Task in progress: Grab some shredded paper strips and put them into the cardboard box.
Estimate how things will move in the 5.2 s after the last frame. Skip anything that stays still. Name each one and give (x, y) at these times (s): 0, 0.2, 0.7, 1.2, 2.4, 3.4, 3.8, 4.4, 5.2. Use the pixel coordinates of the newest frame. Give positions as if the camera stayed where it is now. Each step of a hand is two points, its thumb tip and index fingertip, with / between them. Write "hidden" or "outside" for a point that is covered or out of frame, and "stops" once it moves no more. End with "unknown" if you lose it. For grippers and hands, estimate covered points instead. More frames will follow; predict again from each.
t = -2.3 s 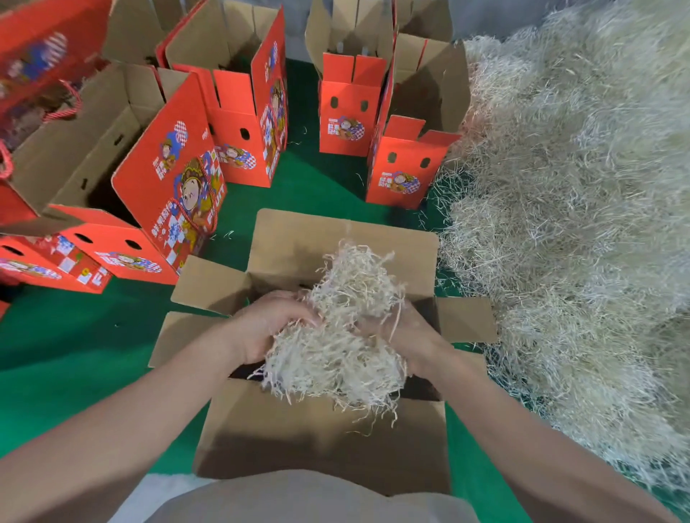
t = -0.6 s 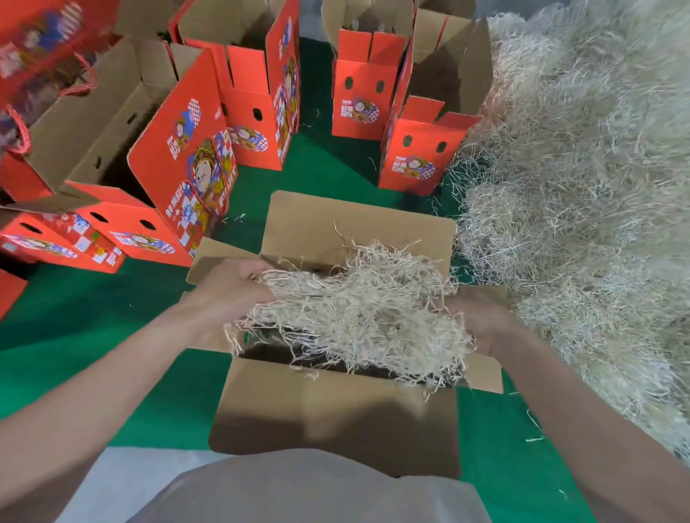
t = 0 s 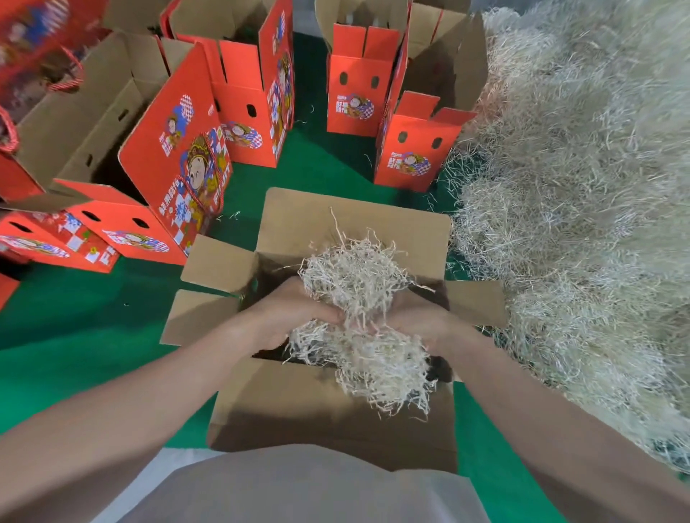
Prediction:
bunch of shredded paper strips: (358, 321) (358, 317) (357, 308) (357, 316) (345, 301) (335, 305) (334, 303) (341, 308) (347, 322)
left hand: (348, 320)/(323, 286) (342, 311)/(317, 278) (298, 326)/(298, 275) (361, 327)/(343, 290) (308, 333)/(299, 310) (277, 337)/(276, 339) (292, 303)/(300, 315) (274, 342)/(272, 353) (267, 327)/(286, 325)
right hand: (357, 326)/(372, 324) (368, 314)/(387, 300) (403, 295)/(403, 309) (378, 325)/(375, 308) (395, 335)/(380, 318) (348, 351)/(329, 351) (351, 327)/(337, 316) (376, 359)/(369, 359) (395, 341)/(386, 323)

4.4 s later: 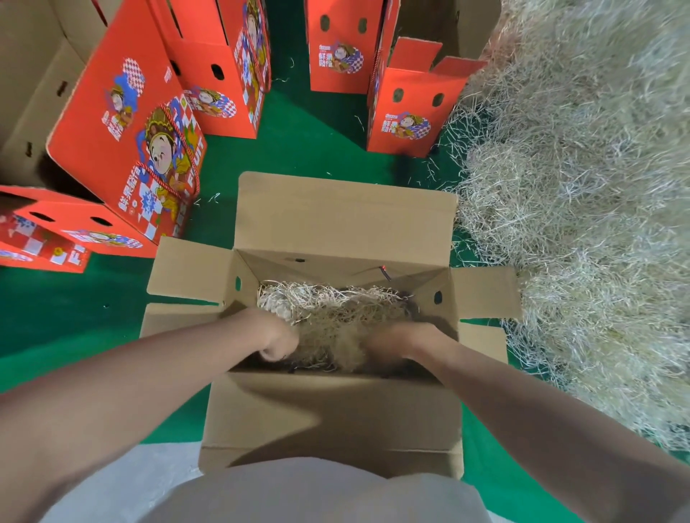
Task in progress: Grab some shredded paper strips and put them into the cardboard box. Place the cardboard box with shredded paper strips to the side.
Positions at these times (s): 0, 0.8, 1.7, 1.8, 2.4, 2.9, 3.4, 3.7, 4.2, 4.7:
red cardboard gift box: (339, 324) (339, 324) (349, 309) (338, 282) (328, 258) (329, 239) (352, 133) (339, 88) (336, 53) (348, 100)
red cardboard gift box: (219, 59) (219, 59) (219, 59) (219, 59) (219, 59) (219, 59) (219, 59) (219, 59) (219, 59) outside
bunch of shredded paper strips: (332, 326) (340, 341) (424, 430) (424, 430) (424, 430) hidden hidden hidden hidden hidden
left hand: (266, 340)/(265, 350) (258, 324)/(279, 317) (321, 319)/(296, 336) (306, 292)/(302, 274) (240, 260)/(150, 227) (331, 288)/(290, 240) (318, 159)/(305, 141) (302, 167)/(304, 132) (129, 80)/(131, 24) (104, 39)/(114, 20)
right hand: (376, 352)/(369, 350) (396, 329)/(385, 308) (406, 253)/(397, 239) (405, 241)/(400, 236) (415, 246)/(417, 248) (364, 305)/(360, 231) (370, 179)/(390, 120) (318, 214)/(312, 120) (341, 130)/(322, 87) (223, 18)/outside

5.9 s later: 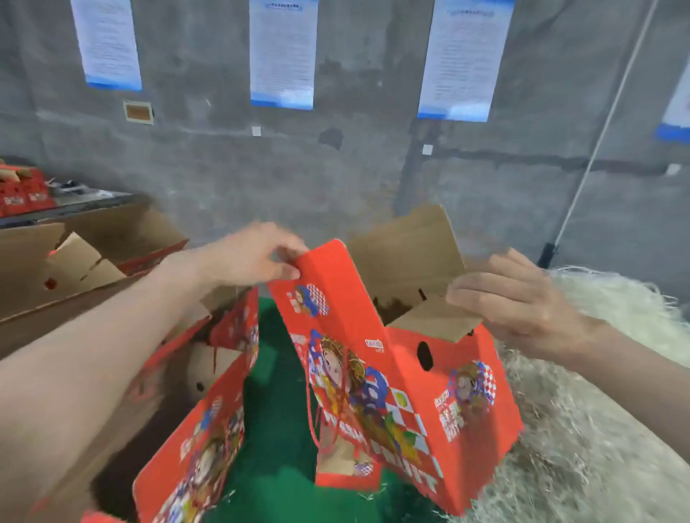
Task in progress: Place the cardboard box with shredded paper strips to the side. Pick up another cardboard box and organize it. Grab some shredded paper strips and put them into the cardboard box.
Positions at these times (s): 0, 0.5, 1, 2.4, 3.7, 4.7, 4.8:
red cardboard gift box: (399, 361) (381, 515) outside outside stops
bunch of shredded paper strips: hidden hidden hidden hidden (642, 499) (564, 505) (571, 519)

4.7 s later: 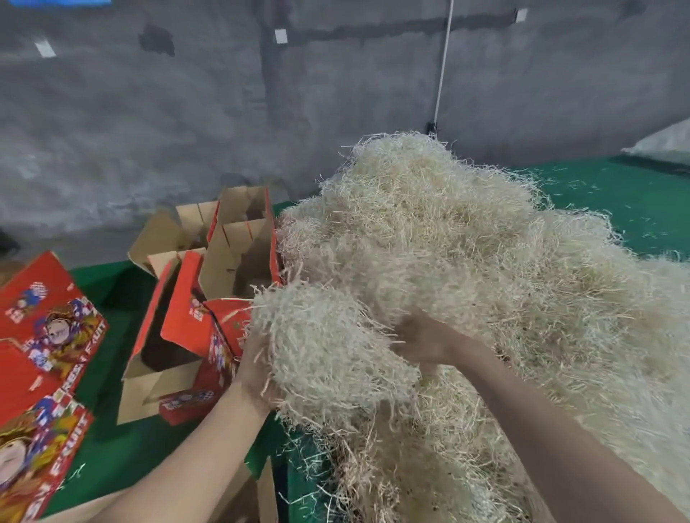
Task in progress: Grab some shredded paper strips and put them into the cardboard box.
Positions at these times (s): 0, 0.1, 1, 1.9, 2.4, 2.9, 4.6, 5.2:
bunch of shredded paper strips: (329, 350) (330, 360) (314, 317) (287, 295) (276, 282) (304, 289) outside outside
right hand: (388, 344)/(385, 328) (403, 350)/(400, 333) (358, 312)/(364, 278) (436, 386)/(435, 364) (355, 379)/(351, 356) (370, 309)/(376, 320) outside outside

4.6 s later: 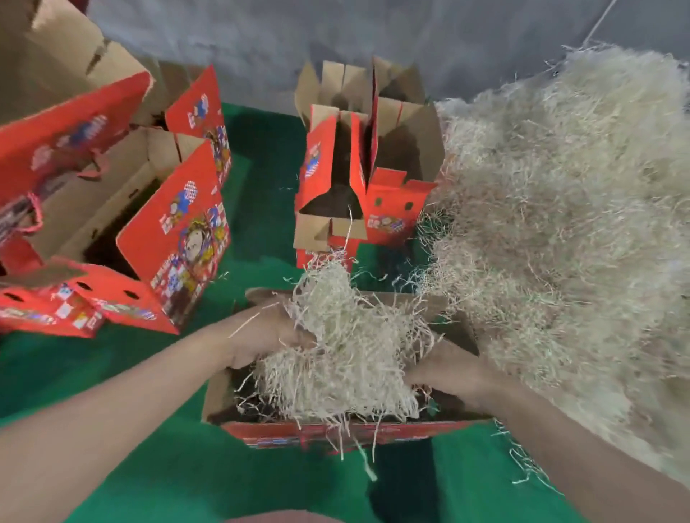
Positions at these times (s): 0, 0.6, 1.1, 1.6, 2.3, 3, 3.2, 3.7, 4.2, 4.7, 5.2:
bunch of shredded paper strips: (343, 350) (344, 359) (352, 349) (350, 354) (338, 360) (352, 359) (355, 361) (360, 365) (372, 373) (354, 372) (349, 375)
right hand: (405, 384)/(421, 383) (373, 377)/(372, 361) (413, 350)/(403, 352) (424, 314)/(413, 322) (420, 354)/(426, 355) (382, 363)/(389, 313) (393, 363)/(396, 337) (382, 361)/(372, 347) (376, 361)/(364, 365) (375, 392)/(360, 365) (371, 380)/(369, 352)

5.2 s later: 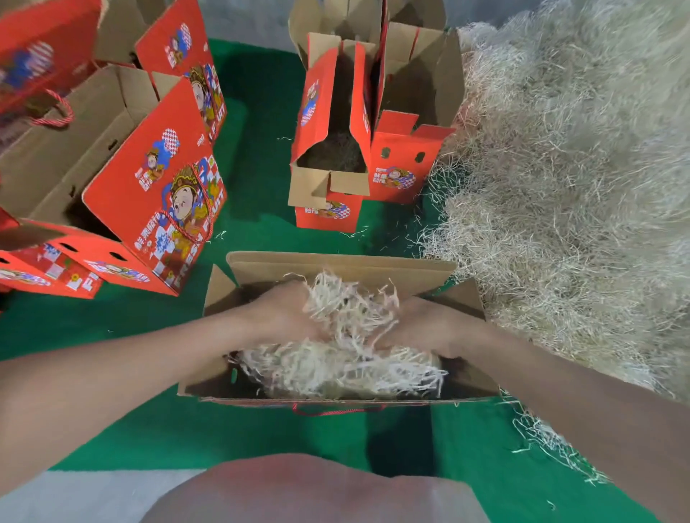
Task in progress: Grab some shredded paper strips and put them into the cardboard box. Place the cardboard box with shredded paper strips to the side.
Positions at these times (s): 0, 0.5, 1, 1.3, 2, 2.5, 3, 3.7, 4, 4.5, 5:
red cardboard gift box: (340, 343) (340, 343) (340, 343) (340, 343) (340, 343) (340, 343) (340, 343) (340, 343) (340, 343) (320, 294) (316, 285)
bunch of shredded paper strips: (345, 343) (346, 350) (331, 330) (337, 339) (325, 339) (320, 348) (334, 348) (341, 345) (357, 324) stops
left hand: (322, 333)/(303, 315) (310, 332)/(312, 333) (288, 335)/(295, 342) (289, 387)/(287, 384) (289, 351)/(287, 351) (263, 370)/(276, 348) (262, 390)/(258, 388) (308, 353)/(320, 362) (288, 353)/(283, 361) (235, 265)/(209, 223) (295, 287)/(260, 272)
right hand: (368, 349)/(368, 318) (370, 337)/(380, 347) (377, 328)/(355, 328) (398, 351)/(390, 348) (354, 345)/(359, 356) (357, 392)/(347, 389) (393, 350)/(388, 349) (388, 357)/(379, 355) (401, 275)/(407, 247) (373, 239)/(388, 250) (367, 265)/(371, 266)

